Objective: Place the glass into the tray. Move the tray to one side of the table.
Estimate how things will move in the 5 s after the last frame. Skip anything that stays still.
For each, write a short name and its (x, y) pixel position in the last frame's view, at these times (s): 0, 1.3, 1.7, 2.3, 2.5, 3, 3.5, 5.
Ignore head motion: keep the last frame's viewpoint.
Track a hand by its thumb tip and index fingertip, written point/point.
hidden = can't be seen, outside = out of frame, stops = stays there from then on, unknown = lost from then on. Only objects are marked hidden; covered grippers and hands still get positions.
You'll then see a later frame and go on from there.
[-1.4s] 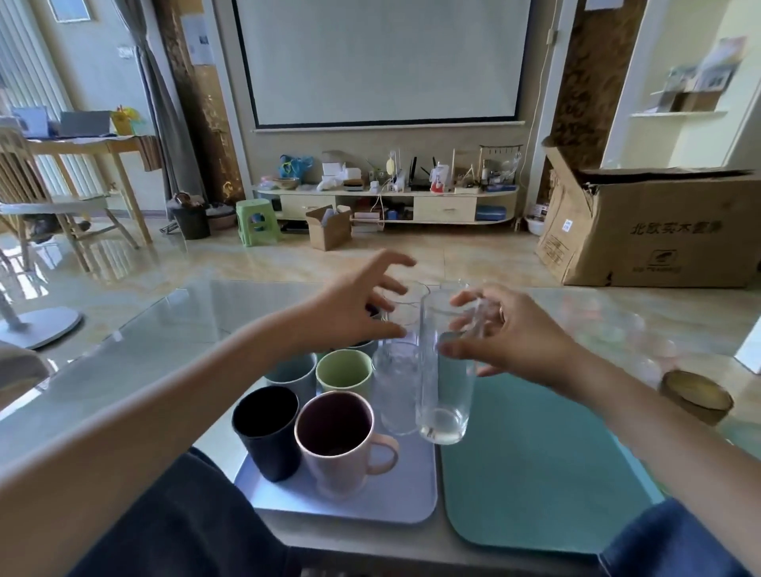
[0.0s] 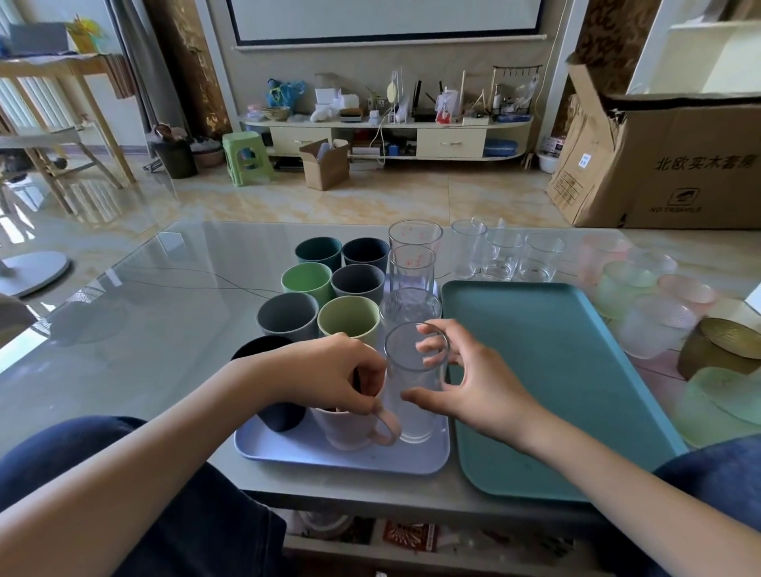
tall clear glass mug: (416, 381) (419, 377) (403, 363) (352, 316) (351, 314) (342, 311) stops
lavender tray: (354, 393) (345, 396) (335, 379) (305, 330) stops
pink mug: (348, 410) (347, 395) (332, 376) (292, 327) (291, 325) stops
teal tray: (547, 378) (547, 378) (547, 378) (547, 378) (547, 378) (547, 378) (546, 387) (481, 375)
left hand: (377, 401)/(369, 394) (248, 409)/(244, 421) (235, 391)/(231, 401) (208, 351)/(205, 356) (209, 344)/(203, 352) (230, 216)/(228, 228) (481, 356)/(481, 337) (396, 348)/(416, 327)
right hand: (398, 395)/(415, 327) (439, 463)/(427, 464) (424, 438)/(411, 445) (369, 373)/(356, 373) (369, 373)/(355, 373) (475, 345)/(471, 336) (629, 384)/(634, 371) (584, 372)/(568, 363)

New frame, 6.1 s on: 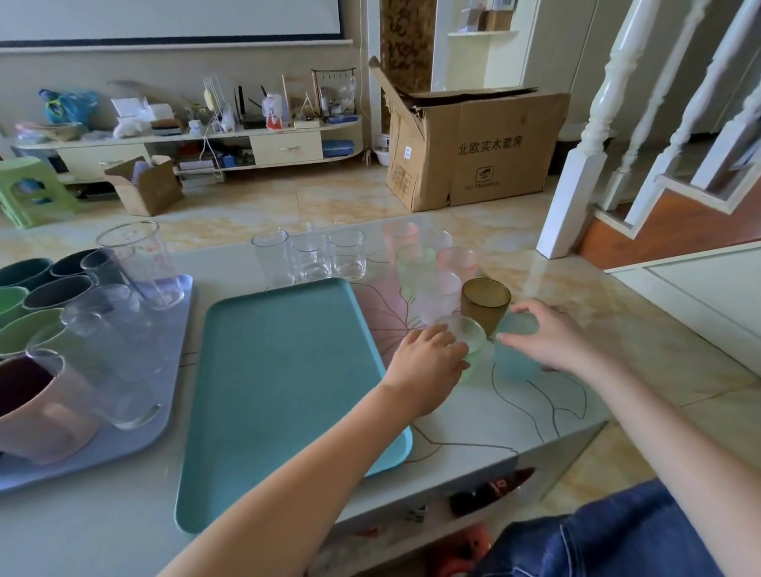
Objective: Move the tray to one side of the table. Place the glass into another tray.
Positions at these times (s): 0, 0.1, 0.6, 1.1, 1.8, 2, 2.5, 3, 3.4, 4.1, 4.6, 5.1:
clear glass tumbler: (275, 258) (275, 258) (275, 258) (266, 256) (207, 289) (198, 289) stops
short clear glass: (310, 258) (310, 258) (310, 258) (310, 258) (310, 258) (310, 258) (303, 257) (294, 254) (274, 292) (208, 329) (201, 320) (201, 320)
left hand: (463, 357)/(458, 348) (456, 356)/(452, 343) (237, 374)/(228, 341) (219, 378)/(205, 338) (199, 398)/(206, 343) (200, 397)/(209, 346) (199, 397)/(215, 348) (199, 395)/(215, 348) (200, 394)/(217, 350) (202, 391)/(194, 338) stops
right hand: (495, 332)/(509, 310) (486, 332)/(506, 308) (348, 271)/(349, 258) (268, 253)/(269, 258) (219, 288)/(222, 288) (206, 281)/(213, 266) (299, 264)/(301, 245) (307, 246)/(306, 252) (290, 285)/(291, 285) (235, 324)/(232, 327) (285, 257)/(286, 241) (352, 250)/(352, 250)

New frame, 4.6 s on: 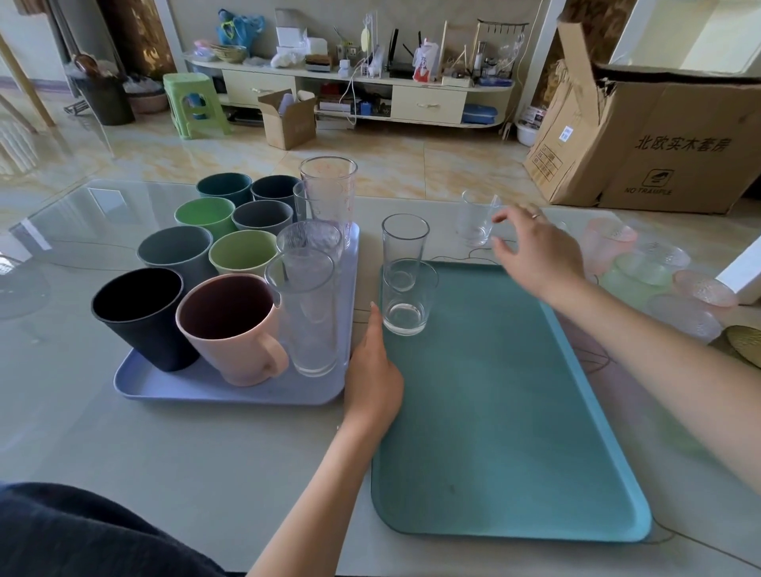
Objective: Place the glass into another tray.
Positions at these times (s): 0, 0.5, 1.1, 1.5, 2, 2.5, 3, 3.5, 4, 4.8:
teal tray: (487, 390) (487, 390) (492, 386) (494, 390) (485, 373) (485, 354) stops
short clear glass: (534, 244) (527, 246) (511, 315) (442, 360) (410, 340) (413, 315) stops
short clear glass: (477, 219) (477, 219) (477, 219) (477, 219) (477, 219) (477, 219) (473, 218) (483, 213) (485, 343) (417, 378)
left hand: (374, 360)/(373, 301) (374, 362)/(374, 303) (378, 383)/(374, 321) (373, 406)/(371, 353) (374, 398)/(375, 347) (370, 379)/(375, 329) (374, 365)/(376, 321) (376, 364)/(376, 319) (379, 375)/(381, 329) (384, 393)/(391, 369)
right hand: (497, 236)/(498, 217) (555, 244)/(548, 242) (533, 317)/(530, 326) (475, 365)/(463, 370) (443, 350)/(430, 352) (478, 295)/(437, 256) (488, 235)/(485, 207) (484, 213)/(487, 216) (515, 346)/(511, 349) (438, 389)/(434, 351)

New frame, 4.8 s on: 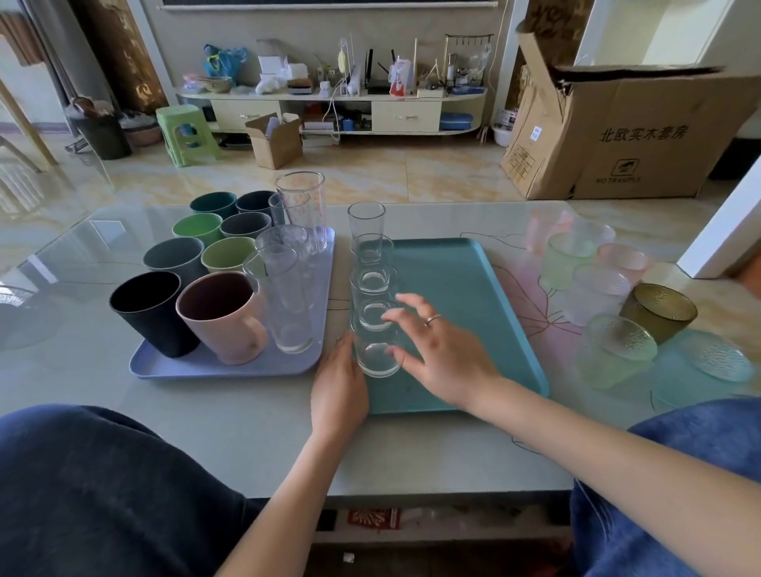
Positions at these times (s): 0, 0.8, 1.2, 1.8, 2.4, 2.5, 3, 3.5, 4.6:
light green textured glass: (614, 352) (614, 352) (592, 334) (559, 306) (431, 228) (422, 230) (422, 232) (416, 224) (416, 224)
light green textured glass: (566, 261) (566, 261) (566, 261) (566, 261) (566, 261) (566, 261) (566, 261) (568, 249) (425, 250)
frosted white glass: (594, 295) (594, 295) (594, 295) (594, 295) (594, 295) (594, 295) (594, 295) (612, 279) (513, 277)
left hand: (353, 360)/(360, 342) (346, 388)/(347, 352) (536, 356)/(537, 344) (551, 308)/(543, 312) (426, 221)/(425, 223) (416, 224)/(416, 229) (433, 224)/(431, 209) (533, 230)/(574, 228) (417, 239)/(420, 248)
right hand: (388, 346)/(385, 317) (479, 384)/(468, 366) (563, 310)/(547, 317) (609, 270)/(589, 268) (449, 303)/(444, 255) (445, 310)/(442, 274) (444, 309)/(436, 285) (570, 269)/(560, 262) (535, 279)/(523, 279)

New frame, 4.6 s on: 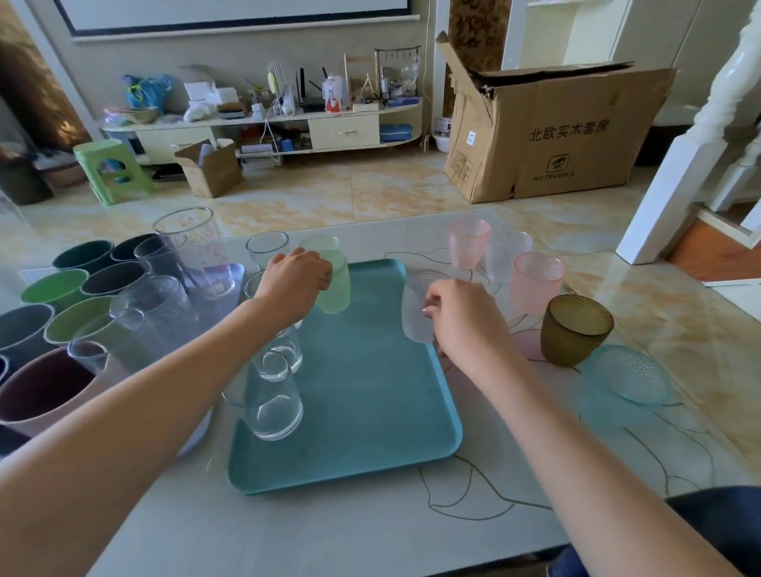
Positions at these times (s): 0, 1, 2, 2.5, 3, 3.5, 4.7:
frosted white glass: (422, 306) (335, 330) (327, 328) stops
olive brown textured glass: (574, 330) (574, 330) (531, 340) (509, 346) (346, 385) (335, 386) (332, 391)
left hand: (317, 273)/(323, 282) (271, 292)/(292, 274) (496, 306)/(523, 290) (507, 334)/(512, 310) (333, 388)/(332, 374) (328, 410)/(327, 393) (584, 406)/(616, 370)
right hand: (441, 307)/(429, 310) (367, 338)/(350, 341) (565, 318)/(548, 295) (524, 321)/(513, 309) (352, 386)/(323, 374) (344, 408)/(323, 394) (606, 401)/(598, 391)

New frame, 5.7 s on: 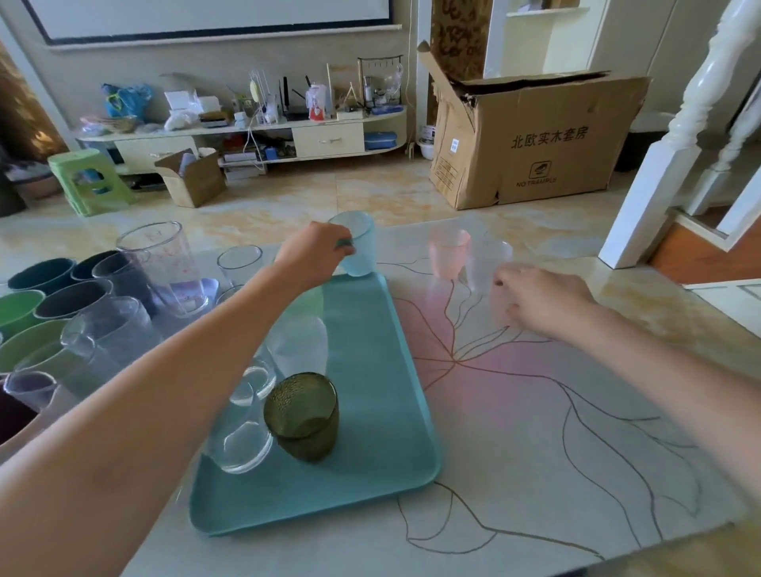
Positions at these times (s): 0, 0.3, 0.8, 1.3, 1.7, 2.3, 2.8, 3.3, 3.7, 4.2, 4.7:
light blue textured glass: (354, 243) (356, 268) (347, 260) stops
pink textured glass: (508, 297) (498, 280) (475, 276) (369, 271) (346, 303) stops
pink textured glass: (449, 253) (449, 253) (449, 253) (449, 253) (449, 253) (449, 253) (446, 257) (378, 263) (242, 300) (223, 316) (253, 319)
frosted white glass: (487, 263) (487, 263) (487, 263) (487, 263) (487, 263) (487, 263) (480, 272) (426, 302) (369, 328) (355, 342) (348, 344)
left hand: (351, 244)/(345, 249) (352, 267)/(345, 271) (337, 260)/(340, 250) (305, 261)/(312, 260) (307, 264)/(314, 263) (412, 246)/(424, 233) (432, 254)/(438, 266) (369, 261)/(373, 276) (226, 316)/(233, 323) (199, 342)/(210, 346) (228, 352)/(236, 353)
right hand: (518, 298)/(502, 282) (507, 281)/(503, 267) (490, 277)/(483, 281) (378, 271)/(374, 277) (363, 298)/(354, 304) (475, 257)/(489, 242) (498, 271)/(484, 274) (440, 303)/(439, 308) (382, 334)/(382, 340) (357, 350)/(360, 356) (257, 372)/(219, 291)

